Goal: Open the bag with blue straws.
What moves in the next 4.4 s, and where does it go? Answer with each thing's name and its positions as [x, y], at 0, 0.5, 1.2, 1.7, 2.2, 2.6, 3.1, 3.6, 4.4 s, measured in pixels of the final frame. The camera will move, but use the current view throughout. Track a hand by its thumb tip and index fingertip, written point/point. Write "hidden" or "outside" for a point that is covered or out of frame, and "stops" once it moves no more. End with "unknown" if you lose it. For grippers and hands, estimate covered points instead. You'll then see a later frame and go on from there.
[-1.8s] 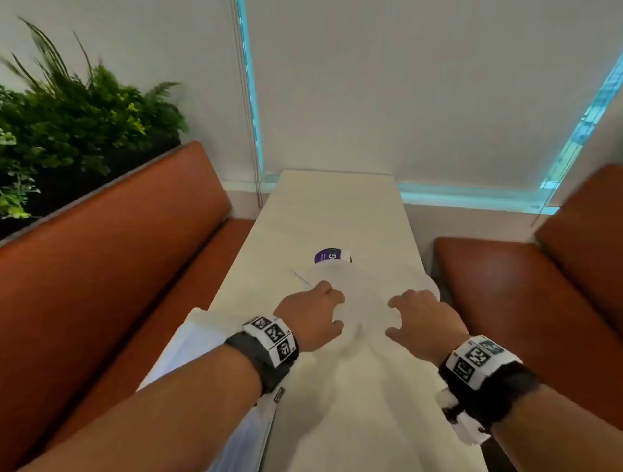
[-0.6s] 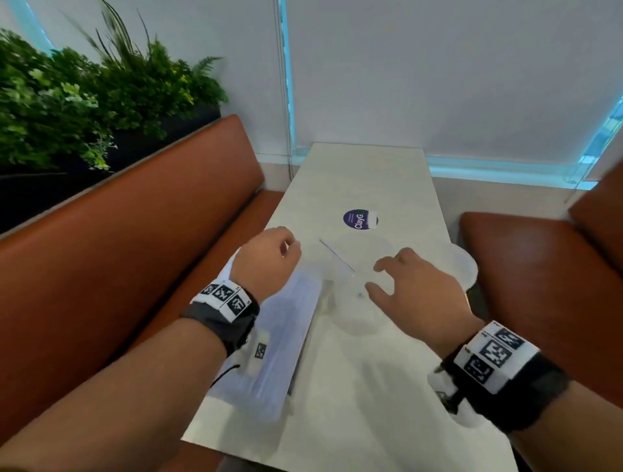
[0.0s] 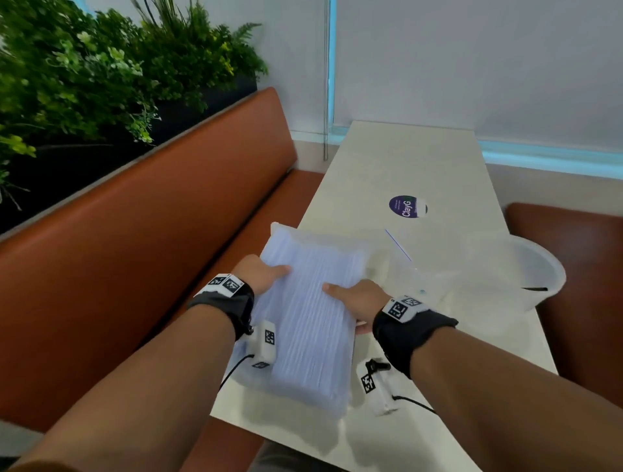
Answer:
clear bag of blue straws: [307, 313] [378, 252] [463, 335] [486, 345] [475, 352] [471, 354] [474, 364] [455, 337] [461, 346]
left hand: [291, 265]/[266, 268] [342, 247]/[324, 222] [407, 251]/[366, 224] [514, 229]/[505, 232] [412, 210]/[421, 208] [404, 211]/[405, 209] [406, 210]/[410, 218] [360, 197]/[367, 204] [457, 213]/[417, 224]
right hand: [323, 284]/[336, 300] [406, 275]/[428, 244] [608, 277]/[597, 261] outside [477, 225]/[472, 197] [434, 210]/[425, 211] [420, 206]/[419, 213] outside [570, 221]/[554, 230]

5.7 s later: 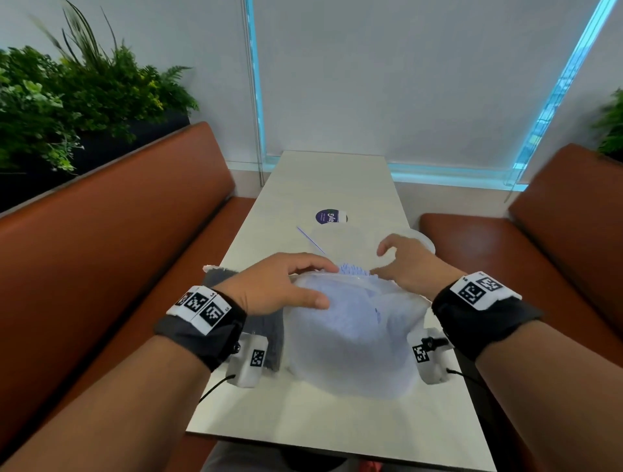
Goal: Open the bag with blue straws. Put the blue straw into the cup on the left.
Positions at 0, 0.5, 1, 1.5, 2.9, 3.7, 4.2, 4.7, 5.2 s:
clear bag of blue straws: [350, 329] [355, 324] [351, 324] [356, 324] [358, 321] [357, 320] [363, 323] [363, 322] [359, 374]
left hand: [329, 303]/[338, 271] [335, 274]/[324, 258] [316, 282]/[311, 269] [332, 298]/[333, 270] [316, 271]/[317, 253] [315, 269]/[321, 270] [322, 302]/[328, 298] [348, 362]/[340, 302] [348, 393]/[315, 406]
right hand: [368, 270]/[378, 257] [376, 302]/[399, 277] [380, 289]/[390, 279] [405, 284]/[401, 284] [410, 289]/[410, 266] [398, 274]/[389, 282] [409, 308]/[396, 288] [398, 315]/[397, 315] [353, 310]/[354, 310]

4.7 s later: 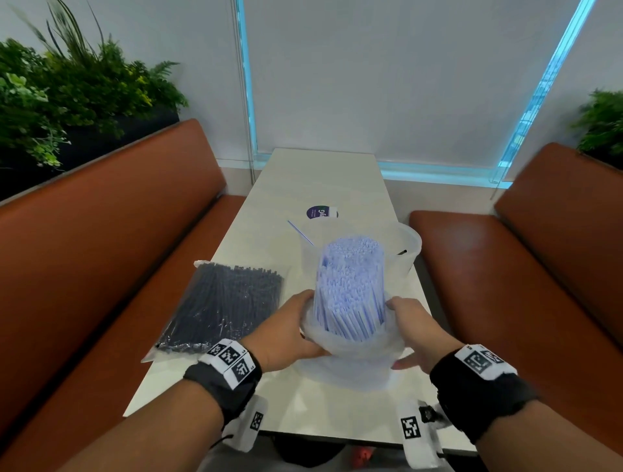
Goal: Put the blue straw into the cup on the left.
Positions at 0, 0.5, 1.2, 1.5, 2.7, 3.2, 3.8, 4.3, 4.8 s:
clear bag of blue straws: [351, 311] [348, 361] [354, 365] [349, 355] [346, 346] stops
bunch of blue straws: hidden hidden hidden hidden [303, 308] [303, 285] [302, 198] [304, 197] [298, 197]
left hand: [338, 349]/[329, 292] [337, 379]/[305, 394] [334, 342]/[328, 319] [334, 340]/[324, 320] [282, 307]/[283, 297] [284, 289]/[286, 281] [323, 189]/[315, 186] [320, 190]/[312, 189] [301, 169]/[299, 170]
right hand: [386, 304]/[385, 305] [342, 301]/[344, 301] [345, 327]/[345, 325] [358, 330]/[343, 315] [363, 305]/[350, 300] [363, 251]/[342, 260] [371, 239]/[346, 253] [335, 237]/[321, 249] [317, 266]/[325, 252]

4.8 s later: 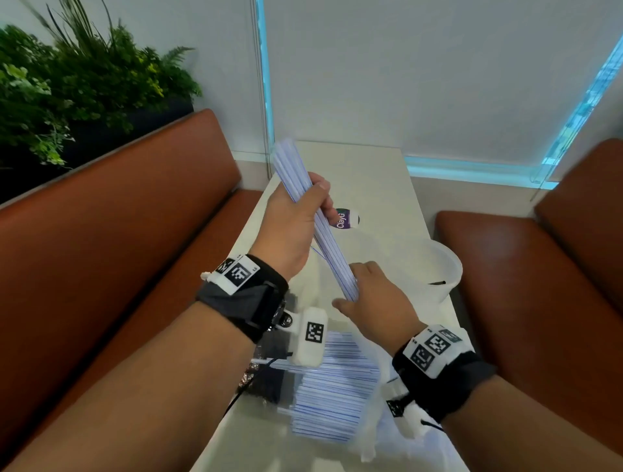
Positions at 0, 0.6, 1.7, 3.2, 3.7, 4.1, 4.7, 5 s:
clear bag of blue straws: [365, 394] [365, 394] [365, 394] [365, 394] [369, 399] [366, 389] [357, 383] [357, 383]
clear plastic cup: [356, 255] [343, 277] [344, 290] [330, 287] stops
bunch of blue straws: [316, 219] [283, 210] [353, 239] [333, 251] stops
left hand: [321, 186]/[318, 188] [263, 189]/[262, 190] [372, 255]/[345, 248] [290, 355]/[281, 350] [351, 373]/[347, 349] [314, 335]/[326, 327] [253, 303]/[253, 298] [253, 302]/[252, 298]
right hand: [336, 296]/[346, 279] [349, 288]/[350, 291] [343, 290]/[345, 293] [376, 346]/[388, 349] [358, 338]/[369, 319] [359, 323]/[355, 306] [373, 272]/[356, 280] [372, 269]/[353, 276]

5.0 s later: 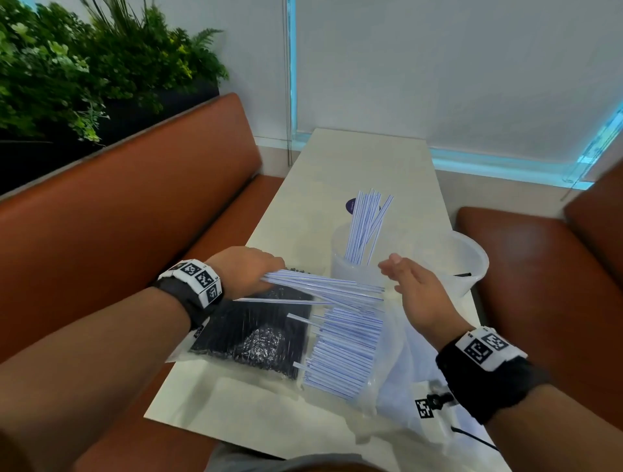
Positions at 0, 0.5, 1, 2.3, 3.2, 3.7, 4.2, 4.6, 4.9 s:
bunch of blue straws: [316, 285] [321, 308] [328, 330] [335, 274] [344, 186] [351, 190] [337, 188] [357, 222] [358, 224]
left hand: [276, 281]/[275, 278] [293, 325]/[284, 318] [306, 354]/[297, 335] [318, 275]/[321, 270] [373, 182]/[363, 178] [369, 176]/[360, 165] [348, 181]/[346, 186] [367, 221]/[355, 214] [361, 212]/[328, 199]
right hand: [400, 255]/[377, 262] [369, 289]/[368, 291] [376, 298]/[371, 306] [422, 239]/[390, 250] [415, 235]/[375, 253] [362, 261]/[372, 272] [360, 272]/[365, 278] [361, 275]/[365, 278] [361, 273]/[360, 270]

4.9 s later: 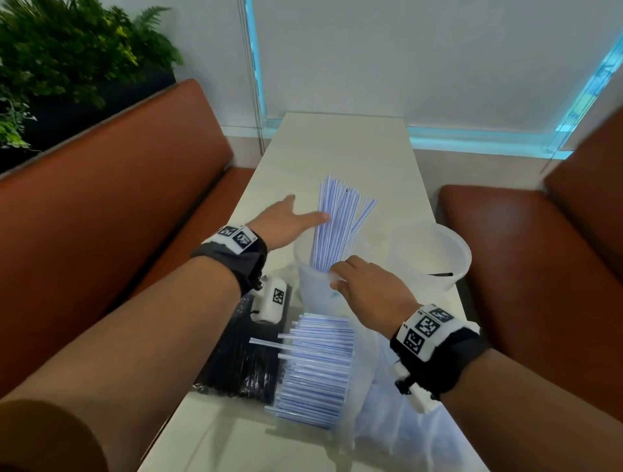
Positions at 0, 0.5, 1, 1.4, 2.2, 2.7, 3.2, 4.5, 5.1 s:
clear plastic cup: [321, 282] [314, 300] [314, 300] [314, 300] [314, 300] [314, 300] [314, 300] [319, 285] [329, 275]
bunch of blue straws: hidden hidden hidden [296, 322] [308, 290] [265, 193] [289, 200] [325, 221] hidden
left hand: [329, 212]/[295, 197] [347, 368]/[340, 335] [329, 336]/[336, 325] [281, 319]/[295, 308] [308, 298]/[317, 280] [310, 187]/[294, 182] [325, 202]/[315, 197] [342, 225]/[310, 209] [269, 343]/[263, 347]
right hand: [334, 281]/[333, 276] [360, 327]/[371, 328] [361, 313]/[358, 303] [364, 310]/[361, 308] [377, 248]/[350, 265] [392, 249]/[347, 268] [325, 272]/[333, 244] [326, 279]/[339, 284] [343, 320]/[380, 329]

